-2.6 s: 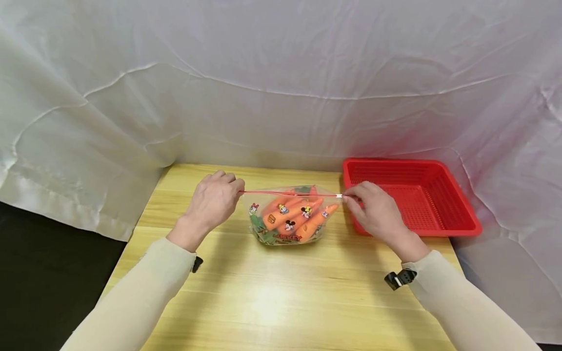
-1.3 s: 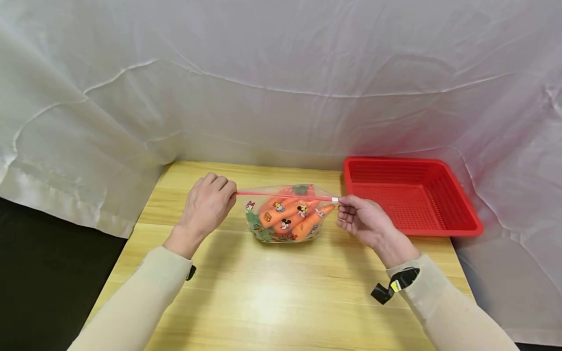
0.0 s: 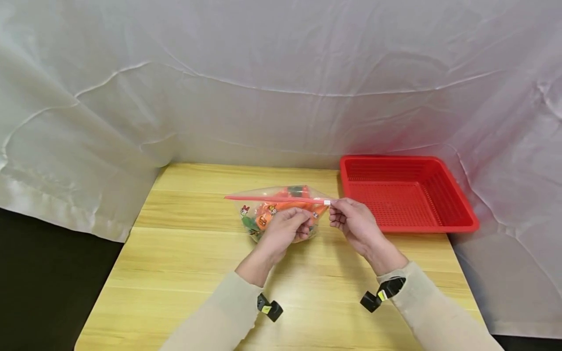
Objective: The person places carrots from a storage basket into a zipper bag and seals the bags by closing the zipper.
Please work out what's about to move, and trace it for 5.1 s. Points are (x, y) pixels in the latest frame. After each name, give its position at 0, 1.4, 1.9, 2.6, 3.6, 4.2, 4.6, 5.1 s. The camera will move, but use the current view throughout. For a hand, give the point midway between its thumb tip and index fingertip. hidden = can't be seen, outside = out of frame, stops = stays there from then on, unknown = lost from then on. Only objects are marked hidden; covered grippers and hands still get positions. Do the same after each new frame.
left hand: (313, 217) (331, 207) (326, 205) (317, 204) (315, 204) (309, 202) (303, 203) (300, 202)

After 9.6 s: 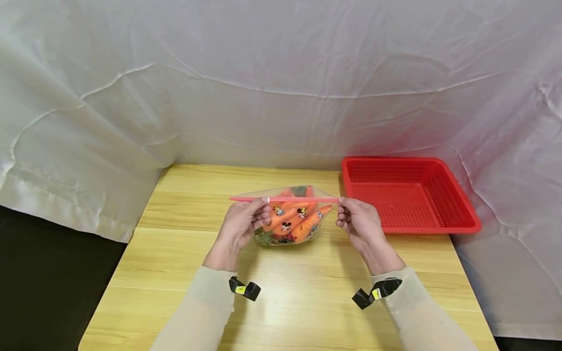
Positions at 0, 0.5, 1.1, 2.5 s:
left hand: (269, 202) (261, 202) (250, 201) (237, 193)

